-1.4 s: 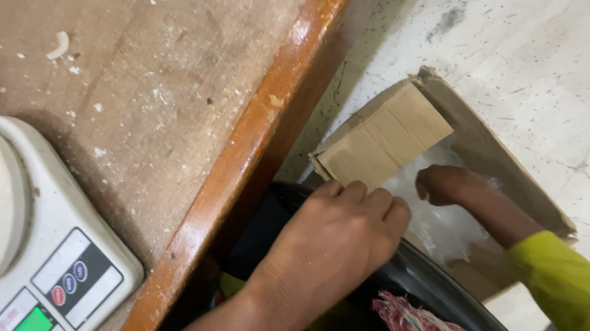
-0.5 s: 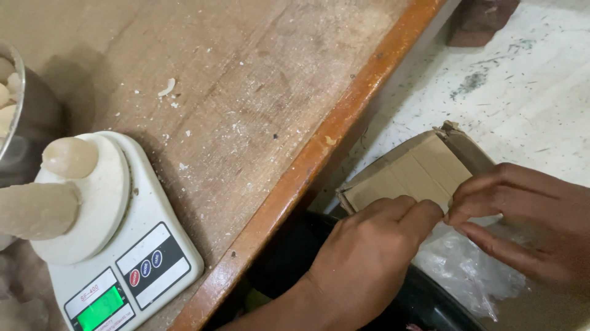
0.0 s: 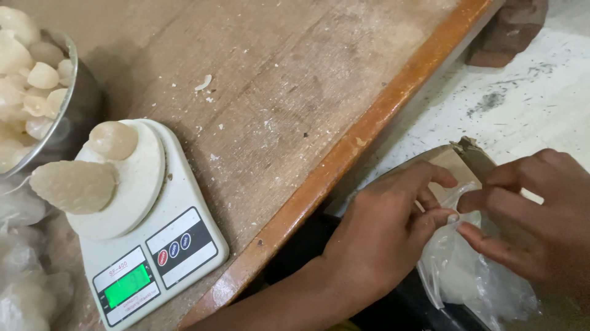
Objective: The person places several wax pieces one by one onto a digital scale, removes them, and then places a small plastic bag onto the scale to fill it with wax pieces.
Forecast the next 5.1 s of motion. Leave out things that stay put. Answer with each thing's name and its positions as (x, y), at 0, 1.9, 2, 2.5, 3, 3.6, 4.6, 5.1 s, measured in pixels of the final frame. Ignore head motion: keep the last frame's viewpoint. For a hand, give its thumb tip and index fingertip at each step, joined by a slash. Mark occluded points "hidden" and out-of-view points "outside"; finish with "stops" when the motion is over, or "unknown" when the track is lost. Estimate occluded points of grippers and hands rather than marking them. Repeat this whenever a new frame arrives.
clear zip bag with red seal: (466, 253) outside outside (5, 241) (6, 243) (9, 234) (11, 252) (15, 239)
left hand: (451, 220)/(447, 184) outside outside (51, 280)/outside (41, 291)/outside (7, 305)/outside (16, 316)/outside (12, 287)/outside
right hand: (469, 236)/(466, 203) outside outside (40, 239)/(15, 228) (75, 276)/(43, 258) (80, 268)/(52, 244) (104, 271)/(65, 241) (84, 296)/(72, 250)

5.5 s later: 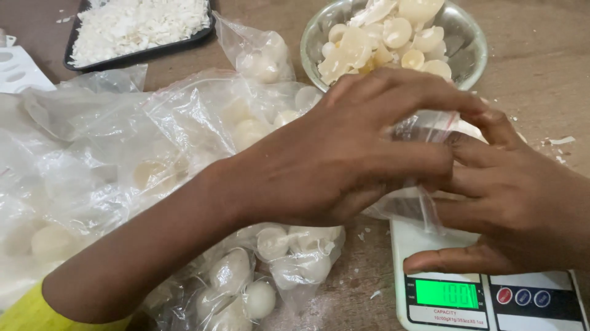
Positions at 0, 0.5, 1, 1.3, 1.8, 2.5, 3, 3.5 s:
clear zip bag with red seal: (413, 170) (403, 144) (394, 152) (394, 158) (394, 156) (397, 166) (399, 168) (394, 170)
pinecone-shaped wax piece: (434, 144) (434, 144) (500, 153) (477, 124) (436, 139) (405, 165) (405, 173) (393, 181)
round wax piece: (516, 143) (516, 143) (516, 143) (516, 143) (516, 143) (516, 143) (523, 137) (460, 157)
left hand: (408, 180)/(431, 190) (397, 136)/(395, 141) (397, 161)/(406, 157) (402, 168)/(405, 167) (399, 170)/(406, 166) (400, 163)/(410, 155) (406, 168)/(412, 165) (404, 170)/(410, 167)
right hand: (422, 273)/(410, 210) (491, 136)/(490, 94) (479, 193)/(479, 124) (465, 176)/(484, 95) (440, 176)/(451, 118) (461, 167)/(457, 127) (467, 163)/(463, 128) (443, 199)/(456, 144)

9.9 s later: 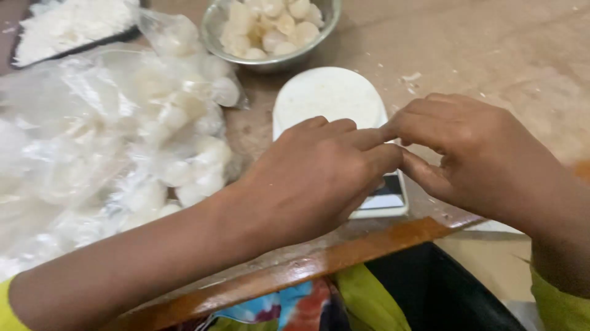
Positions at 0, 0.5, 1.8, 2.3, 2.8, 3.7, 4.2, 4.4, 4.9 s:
dome-shaped wax piece: hidden (315, 41) (345, 39) (301, 141) stops
clear zip bag of assorted wax pieces: hidden hidden hidden hidden hidden outside (341, 324) outside outside
left hand: (373, 186)/(382, 169) (282, 80)/(296, 64) (282, 91)/(289, 59) unknown
right hand: (399, 157)/(392, 137) (339, 40)/(335, 26) (353, 64)/(361, 34) (454, 121)/(472, 106) outside outside (419, 225)/(408, 199) (279, 226)/(280, 204) (47, 110)/(45, 96)

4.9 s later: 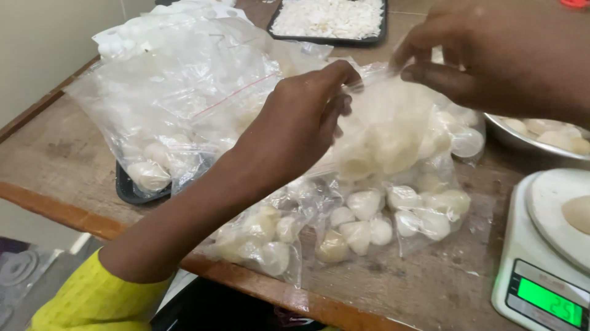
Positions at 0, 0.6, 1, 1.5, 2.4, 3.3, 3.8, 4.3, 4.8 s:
clear zip bag of assorted wax pieces: (387, 129) (397, 113) (353, 166) (377, 174) hidden hidden hidden hidden hidden
left hand: (346, 104)/(359, 89) (354, 77)/(367, 75) (310, 115)/(322, 108) (477, 180)/(529, 165) (564, 146)/outside outside outside outside outside
right hand: (413, 83)/(407, 70) (423, 85)/(407, 79) (376, 139)/(367, 109) outside outside outside outside outside outside

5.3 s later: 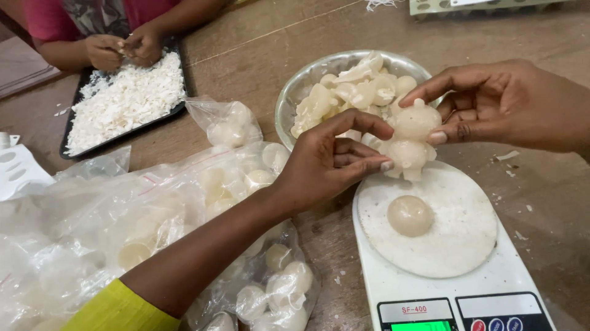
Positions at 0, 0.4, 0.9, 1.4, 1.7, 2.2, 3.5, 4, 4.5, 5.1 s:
figurine-shaped wax piece: (411, 140) (449, 175) (444, 201) stops
dome-shaped wax piece: hidden (401, 104) (401, 104) (401, 104) (401, 104) (392, 116) (397, 179) stops
left hand: (383, 167)/(387, 133) (384, 176)/(395, 145) (379, 177)/(391, 148) (373, 154)/(377, 135) (374, 144)/(378, 128) (381, 143)/(383, 127) (367, 134)/(372, 120) (359, 136)/(362, 130) (353, 135)/(363, 127) (337, 129)/(349, 119)
right hand: (439, 142)/(413, 109) (479, 164)/(440, 141) (469, 158)/(449, 142) (471, 63)/(482, 63) (418, 107)/(429, 85) (433, 122)/(422, 118) unknown

